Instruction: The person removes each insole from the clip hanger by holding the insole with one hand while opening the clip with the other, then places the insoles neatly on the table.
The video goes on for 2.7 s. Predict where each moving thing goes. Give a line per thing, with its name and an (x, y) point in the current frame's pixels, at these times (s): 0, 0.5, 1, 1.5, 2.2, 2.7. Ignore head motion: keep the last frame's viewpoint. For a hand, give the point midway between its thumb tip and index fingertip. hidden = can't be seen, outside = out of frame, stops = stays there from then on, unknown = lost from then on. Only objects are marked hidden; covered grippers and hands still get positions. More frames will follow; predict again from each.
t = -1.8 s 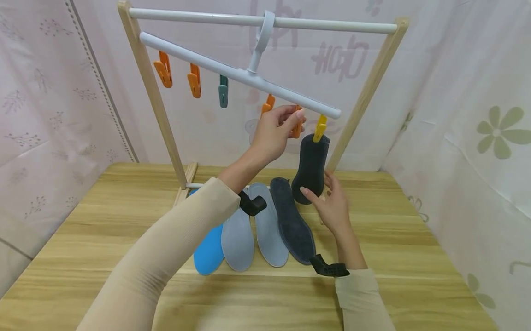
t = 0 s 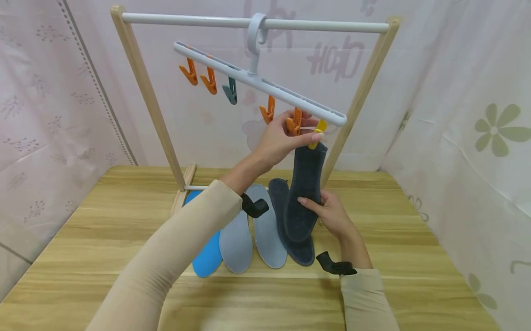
dark gray insole: (304, 191) (304, 192) (304, 192) (302, 193) (322, 196) (317, 210)
white clip hanger with colored pegs: (254, 81) (252, 81) (248, 81) stops
left hand: (323, 127) (328, 128) (331, 126) (330, 120) stops
right hand: (308, 198) (306, 199) (306, 198) (305, 202) (328, 200) (323, 208)

